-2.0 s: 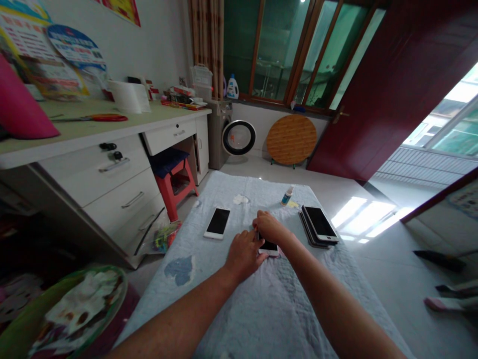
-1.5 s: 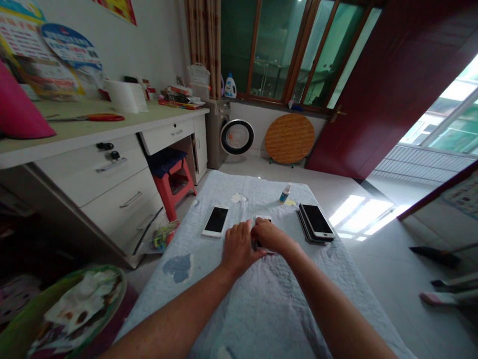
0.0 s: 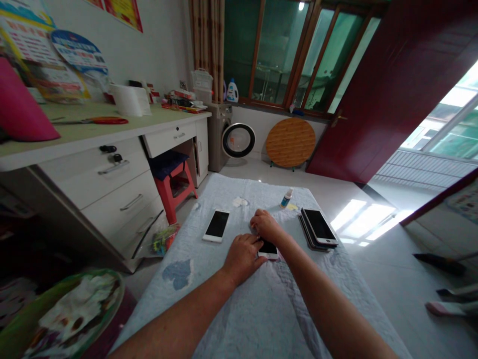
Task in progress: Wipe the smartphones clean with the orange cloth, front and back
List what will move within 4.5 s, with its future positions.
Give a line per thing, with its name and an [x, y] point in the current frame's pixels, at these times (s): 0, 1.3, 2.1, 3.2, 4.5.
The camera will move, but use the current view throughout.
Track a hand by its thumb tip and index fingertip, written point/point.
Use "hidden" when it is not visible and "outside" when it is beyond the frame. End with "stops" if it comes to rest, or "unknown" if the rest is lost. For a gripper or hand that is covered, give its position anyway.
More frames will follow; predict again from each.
left hand: [267, 260]/[265, 245] [268, 261]/[266, 246] [267, 259]/[266, 244] [264, 256]/[261, 233] [254, 248]/[265, 240]
right hand: [253, 225]/[251, 227] [274, 219]/[270, 220] [281, 254]/[279, 260] [262, 232]/[257, 234] [276, 256]/[271, 261]

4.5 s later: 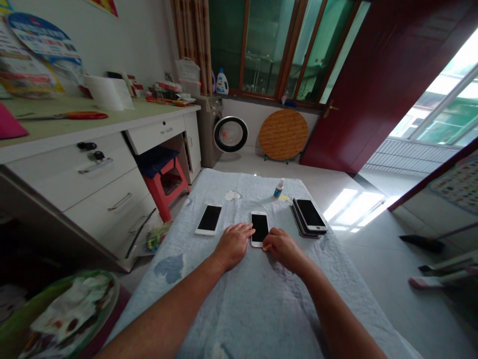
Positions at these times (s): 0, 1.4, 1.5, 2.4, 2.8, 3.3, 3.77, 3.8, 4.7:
orange cloth: [265, 247] hidden hidden [273, 250] [275, 247] [277, 244] [279, 242] [282, 247] [276, 243]
left hand: [247, 239]/[257, 231] [250, 240]/[258, 232] [250, 240]/[257, 232] [249, 241]/[258, 233] [251, 241]/[257, 232] [251, 241]/[258, 232] [251, 242]/[257, 233] [251, 242]/[257, 233] [260, 249]/[258, 231]
right hand: [269, 245]/[264, 250] [264, 248]/[262, 250] [260, 248]/[260, 249] [276, 247]/[275, 248] [265, 248]/[261, 250] [263, 245]/[261, 248] [278, 236]/[276, 232] [277, 235]/[275, 231] [274, 228]/[270, 232]

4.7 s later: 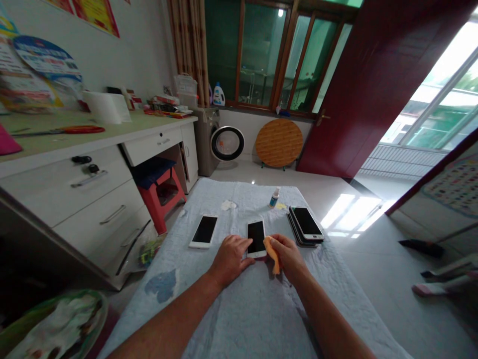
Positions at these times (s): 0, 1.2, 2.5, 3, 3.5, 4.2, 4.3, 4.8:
rose-gold smartphone with white front: [256, 238] [251, 239] [251, 239] [251, 239] [252, 239] [252, 240] [252, 240] [252, 248]
orange cloth: [272, 254] [253, 256] [262, 255] [264, 262] [256, 223] [248, 219] [248, 220] hidden
left hand: [257, 261]/[254, 242] [252, 257]/[245, 243] [250, 260]/[248, 253] [249, 259]/[248, 253] [250, 259]/[247, 254] [250, 260]/[249, 250] stops
right hand: [270, 239]/[267, 242] [256, 256]/[250, 258] [261, 239]/[260, 244] [262, 245]/[261, 249] [255, 219]/[254, 222] [249, 217]/[246, 217] [250, 217]/[247, 219] [240, 232]/[240, 238]

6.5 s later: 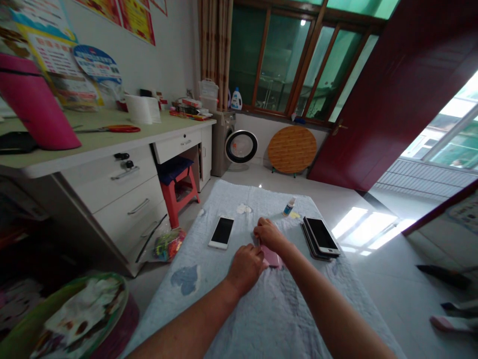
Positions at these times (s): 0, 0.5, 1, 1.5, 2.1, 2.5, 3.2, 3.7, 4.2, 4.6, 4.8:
orange cloth: hidden hidden [265, 230] [271, 233] [265, 249] [262, 236] [276, 250] [271, 247] [265, 245] [268, 232] [267, 230]
right hand: [257, 235]/[256, 238] [257, 237]/[255, 238] [265, 224]/[263, 226] [272, 225]/[270, 226] [266, 250]/[262, 253] [263, 230]/[259, 232] [276, 247]/[274, 249] [272, 246]/[269, 250] [265, 246]/[263, 250] [269, 230]/[266, 235] [269, 225]/[265, 229]

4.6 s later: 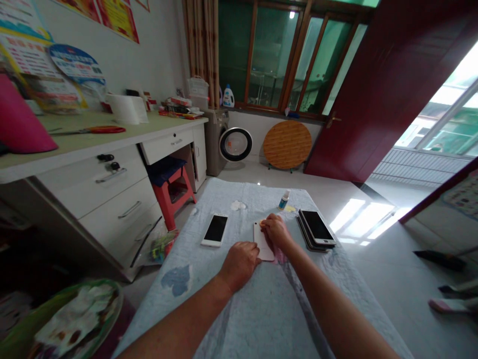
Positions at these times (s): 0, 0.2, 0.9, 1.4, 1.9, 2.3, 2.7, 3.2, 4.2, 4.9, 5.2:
orange cloth: [263, 227] [262, 225] [268, 223] [272, 245] [275, 261] [268, 249] [259, 245] [254, 248] hidden [265, 264] [271, 267]
left hand: [261, 261]/[259, 258] [261, 261]/[259, 258] [262, 262]/[258, 258] [261, 259]/[258, 258] [262, 260]/[261, 256] [255, 252]/[262, 244] [246, 245]/[257, 227] [248, 244]/[257, 225] [252, 247]/[262, 243] stops
right hand: [264, 225]/[262, 230] [263, 220]/[260, 224] [269, 222]/[268, 225] [274, 243]/[273, 248] [278, 260]/[277, 266] [271, 246]/[269, 252] [258, 247]/[255, 249] [254, 251]/[252, 254] [253, 264]/[252, 268] [266, 263]/[264, 270] [253, 264]/[251, 268]

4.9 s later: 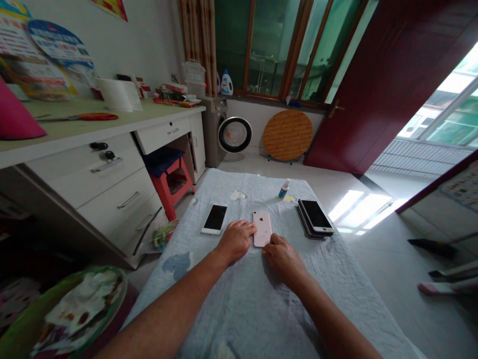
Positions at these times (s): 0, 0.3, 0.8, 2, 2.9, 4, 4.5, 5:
orange cloth: [264, 250] [270, 254] [279, 259] [271, 246] [267, 248] [275, 244] [271, 219] [261, 217]
left hand: [248, 238]/[259, 231] [251, 237]/[260, 231] [251, 238]/[259, 231] [260, 248]/[259, 231] [259, 247]/[260, 231] [257, 244]/[260, 231] stops
right hand: [265, 250]/[263, 256] [252, 251]/[251, 255] [276, 249]/[271, 255] [275, 244]/[269, 248] [269, 248]/[268, 249] [279, 242]/[273, 244] [273, 215]/[269, 217] [264, 214]/[259, 218]

